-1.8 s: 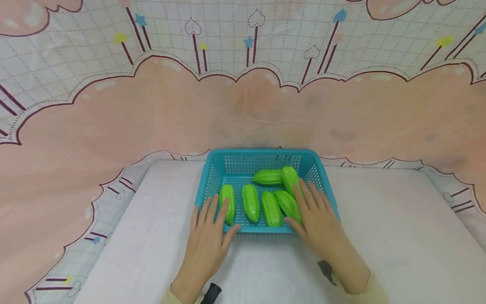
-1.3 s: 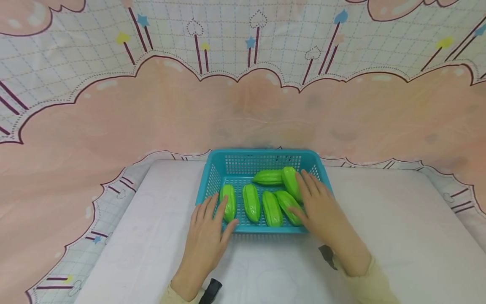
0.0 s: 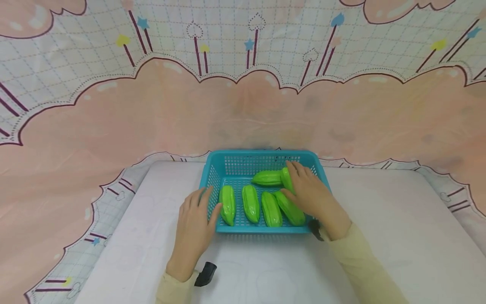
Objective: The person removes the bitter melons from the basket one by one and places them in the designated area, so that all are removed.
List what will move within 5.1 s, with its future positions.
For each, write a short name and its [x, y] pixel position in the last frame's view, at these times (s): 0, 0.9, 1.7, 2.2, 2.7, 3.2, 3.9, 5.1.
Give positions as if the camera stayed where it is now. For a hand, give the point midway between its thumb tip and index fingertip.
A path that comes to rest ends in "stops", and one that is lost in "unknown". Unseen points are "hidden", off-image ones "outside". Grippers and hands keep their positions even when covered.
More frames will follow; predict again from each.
green bitter melon: [291, 186] [291, 186] [291, 186] [294, 187] [295, 188] [296, 189] [298, 184] [310, 180]
left hand: [211, 196] [204, 190] [197, 190] stops

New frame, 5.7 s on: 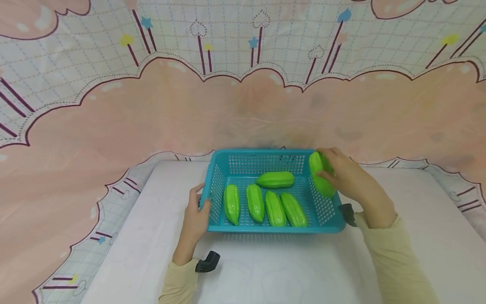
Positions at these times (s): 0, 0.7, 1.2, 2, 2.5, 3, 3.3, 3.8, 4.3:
green bitter melon: [322, 175] [330, 174] [336, 176] [343, 179] [346, 185] [348, 189] stops
right hand: [311, 163] [318, 162] [324, 164] [331, 167] [335, 172] [338, 176] [339, 176] [338, 177] [342, 175]

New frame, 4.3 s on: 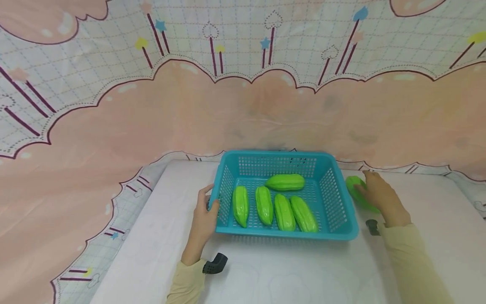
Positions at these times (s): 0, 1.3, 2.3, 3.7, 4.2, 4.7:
right hand: [355, 179] [341, 172] [316, 170] [288, 175] [282, 176] [281, 179]

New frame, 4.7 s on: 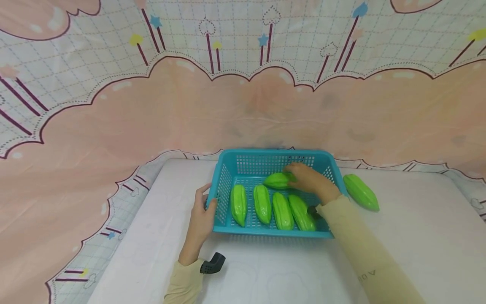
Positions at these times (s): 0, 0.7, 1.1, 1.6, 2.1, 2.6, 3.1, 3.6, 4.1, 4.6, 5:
green bitter melon: [283, 181] [283, 180] [285, 181] [286, 179] [285, 178] [291, 177] [297, 176] [306, 178] [316, 178] [327, 175] [334, 175]
right hand: [280, 178] [281, 179] [281, 179] [282, 178] [283, 176] [290, 177] [298, 176] [309, 178] [319, 179] [329, 176] [337, 175]

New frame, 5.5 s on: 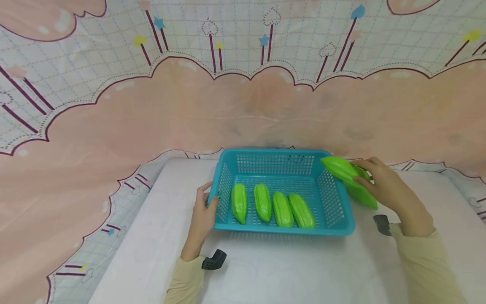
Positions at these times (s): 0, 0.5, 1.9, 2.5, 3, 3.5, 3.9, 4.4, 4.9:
green bitter melon: [345, 171] [353, 174] [373, 181] [377, 183] [379, 184] [380, 187] [378, 191] stops
right hand: [347, 172] [355, 174] [374, 183] [378, 185] [381, 185] [383, 188] [381, 191] [381, 188] [374, 185]

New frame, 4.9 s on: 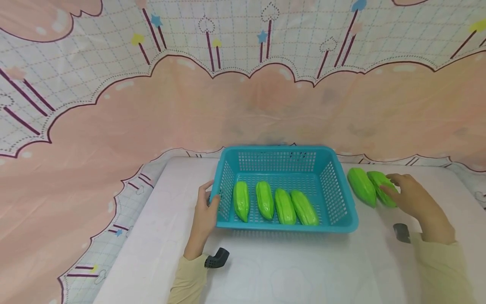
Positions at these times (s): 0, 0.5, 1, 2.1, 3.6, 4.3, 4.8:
right hand: [378, 182] [366, 180] [359, 180] [333, 174] [303, 178] [295, 184] [292, 188]

